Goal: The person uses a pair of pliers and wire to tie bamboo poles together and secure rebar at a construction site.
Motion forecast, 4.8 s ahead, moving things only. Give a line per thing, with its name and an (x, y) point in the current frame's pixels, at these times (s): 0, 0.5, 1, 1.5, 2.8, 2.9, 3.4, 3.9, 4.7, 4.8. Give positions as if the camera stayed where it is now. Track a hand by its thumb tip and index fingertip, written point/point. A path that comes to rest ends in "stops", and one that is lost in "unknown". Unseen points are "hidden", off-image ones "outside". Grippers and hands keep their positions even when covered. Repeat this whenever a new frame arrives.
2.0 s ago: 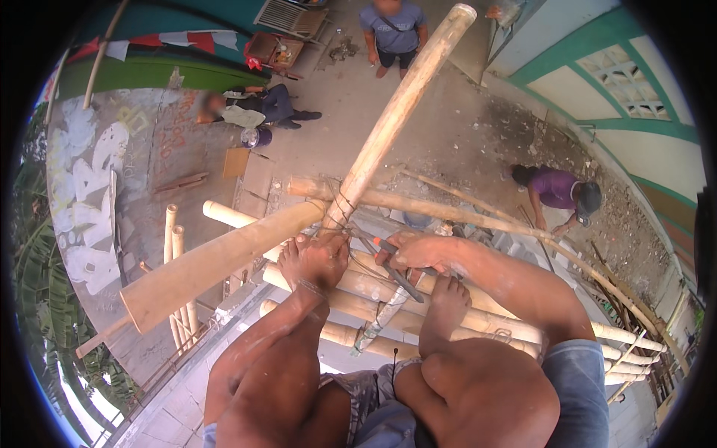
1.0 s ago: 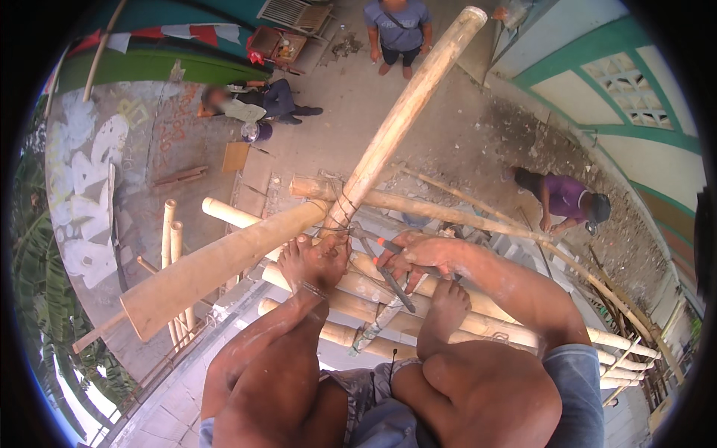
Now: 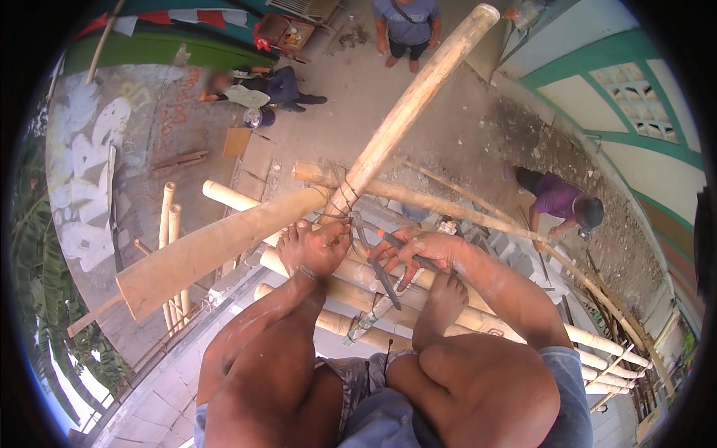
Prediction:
pliers with black and orange handles: (381, 245) (385, 237) (380, 232) (385, 231) (399, 229) (399, 225) (400, 230) (400, 228) (408, 205) (408, 198)
left hand: (344, 236)/(338, 229) (341, 233)/(341, 223) (330, 231)/(346, 206) (347, 211)/(356, 204) (379, 194)/(379, 204) (381, 191)/(386, 197) (375, 204)/(378, 211) (368, 185)/(383, 201) (394, 181)/(393, 190) (392, 177)/(392, 186)
right hand: (393, 260)/(375, 256) (401, 263)/(389, 257) (399, 257)/(395, 227) (400, 260)/(409, 243) (409, 255)/(421, 232) (414, 254)/(422, 231) (417, 257)/(422, 248) (416, 256)/(419, 230) (442, 212)/(434, 196) (440, 200)/(434, 188)

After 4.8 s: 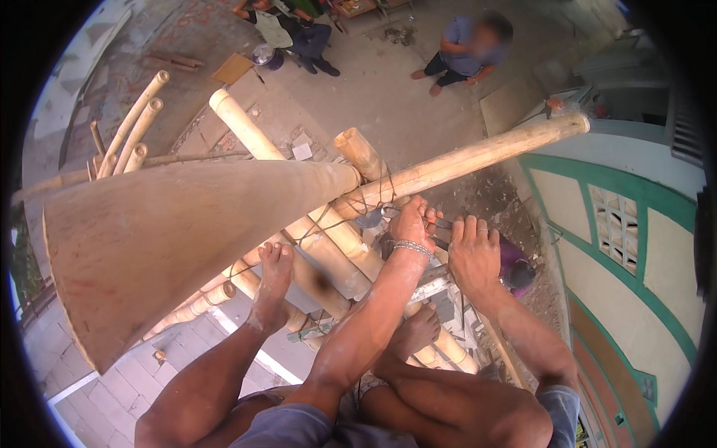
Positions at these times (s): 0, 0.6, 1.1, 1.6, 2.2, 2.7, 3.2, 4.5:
pliers with black and orange handles: (431, 226) (424, 244) (419, 250) (412, 248) (412, 259) (430, 239) (433, 235) (421, 253)
left hand: (423, 198)/(421, 207) (419, 207)/(415, 215) (421, 204)/(417, 218) (418, 203)/(417, 215) (417, 202)/(415, 221) (430, 197)/(429, 204) (430, 193)/(428, 203) (402, 195)/(396, 216)
right hand: (460, 243)/(463, 231) (445, 279)/(452, 262) (427, 283)/(447, 261) (422, 281)/(430, 277) (415, 284)/(432, 273) (453, 251)/(455, 241) (457, 244)/(460, 233) (391, 255)/(404, 285)

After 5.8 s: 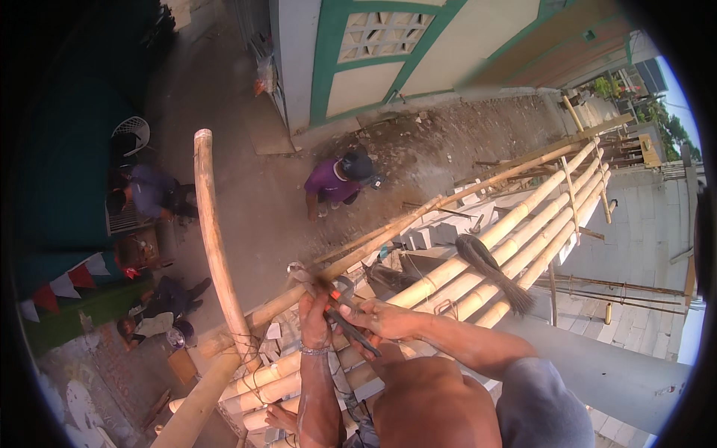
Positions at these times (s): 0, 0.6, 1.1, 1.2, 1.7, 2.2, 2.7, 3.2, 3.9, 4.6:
pliers with black and orange handles: (333, 306) (340, 274) (345, 271) (346, 275) (476, 238) (500, 281) stops
short piece of thin tie wire: hidden hidden hidden hidden (274, 295) (222, 274) (327, 266) (373, 236) (350, 244) (343, 249)
left hand: (313, 281)/(333, 293) (342, 291)/(342, 280) (334, 283)/(337, 281) (324, 278)/(330, 282) (255, 275)/(269, 280) (238, 282)/(254, 283) (294, 275)/(309, 278) (321, 275)/(327, 280) (324, 268)/(324, 270) (326, 258)/(331, 250)
right hand: (342, 308)/(344, 338) (346, 299)/(339, 300) (342, 306)/(352, 272) (345, 311)/(353, 281) (456, 251)/(467, 258) (484, 286)/(497, 301) (368, 262)/(374, 231) (432, 189)/(414, 191) (379, 209)/(371, 217) (360, 240)/(357, 237)

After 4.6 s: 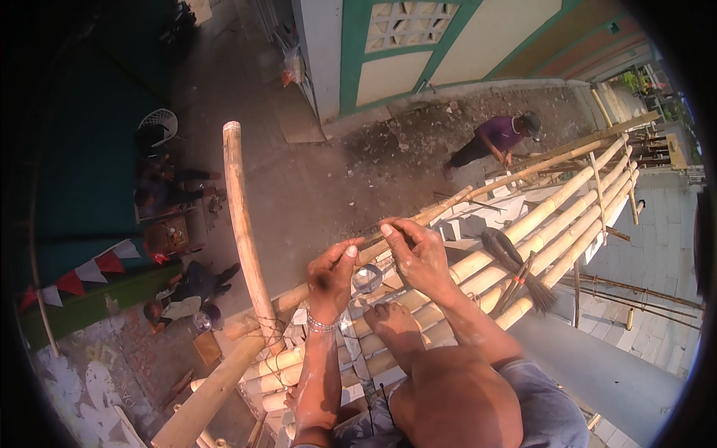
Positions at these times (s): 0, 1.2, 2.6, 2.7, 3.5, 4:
short piece of thin tie wire: (371, 237) (355, 253) hidden hidden hidden (346, 255)
left hand: (355, 246)/(360, 239) (351, 257)/(354, 274) (347, 241)/(340, 239) (345, 239)/(339, 240) (342, 237)/(347, 234) (337, 248)/(333, 243)
right hand: (388, 229)/(385, 227) (357, 248)/(354, 251) (359, 264)/(363, 258) (359, 264)/(363, 257) (363, 258)/(361, 248) (359, 262)/(353, 261)

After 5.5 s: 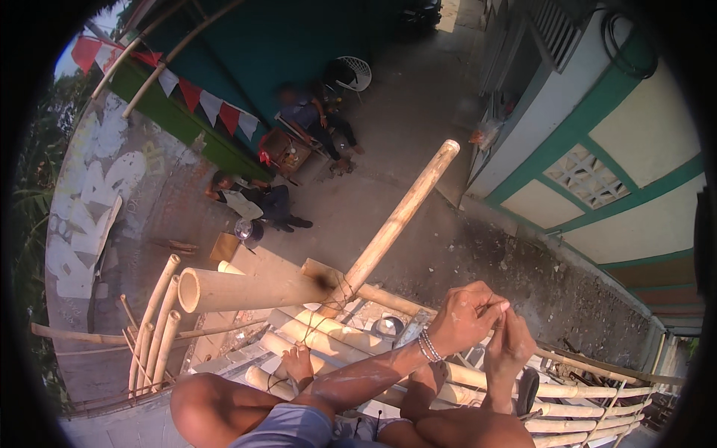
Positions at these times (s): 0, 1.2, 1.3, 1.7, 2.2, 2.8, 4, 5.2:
short piece of thin tie wire: (507, 307) (423, 282) (421, 281) (430, 290) (429, 286) (421, 289) (424, 287) (439, 293)
left hand: (503, 305)/(502, 303) (413, 283)/(416, 270) (414, 284)/(418, 271) (419, 298)/(424, 289) (417, 297)/(420, 288) (413, 294)/(411, 307) (414, 286)/(411, 293) (431, 293)/(421, 301)
right hand: (503, 313)/(504, 308) (427, 288)/(429, 273) (425, 287)/(428, 271) (437, 289)/(431, 270) (433, 291)/(431, 270) (427, 293)/(425, 281) (432, 286)/(436, 285) (445, 291)/(461, 306)

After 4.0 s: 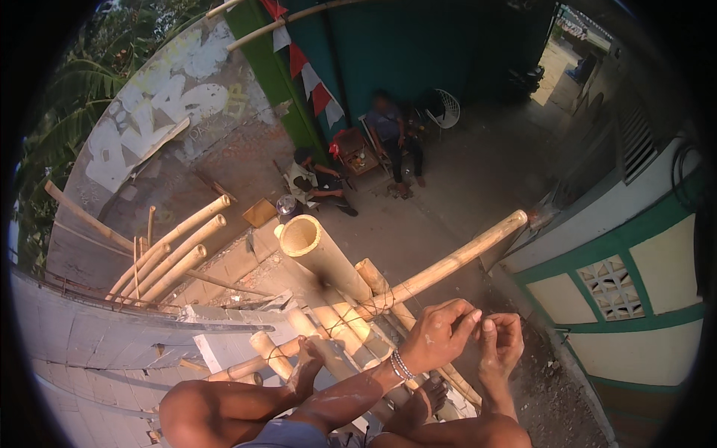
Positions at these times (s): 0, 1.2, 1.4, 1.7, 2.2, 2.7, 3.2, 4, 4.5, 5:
short piece of thin tie wire: (482, 319) (486, 329) (487, 334) (486, 344) (480, 348) (466, 375) (460, 362) (435, 364) (408, 349) (467, 306)
left hand: (478, 315)/(470, 320) (482, 326)/(469, 331) (481, 332)/(475, 331) (484, 341)/(475, 356) (470, 352)/(474, 347) (460, 372)/(457, 370) (450, 368)/(452, 357) (429, 362)/(422, 361) (391, 351)/(387, 352) (302, 276)/(290, 280)
right hand: (486, 321)/(488, 321) (490, 330)/(497, 346) (485, 340)/(483, 342) (490, 353)/(490, 347) (483, 351)/(487, 353) (470, 380)/(476, 379) (461, 365)/(466, 362) (447, 368)/(445, 366) (431, 356)/(433, 352) (471, 336)/(473, 348)

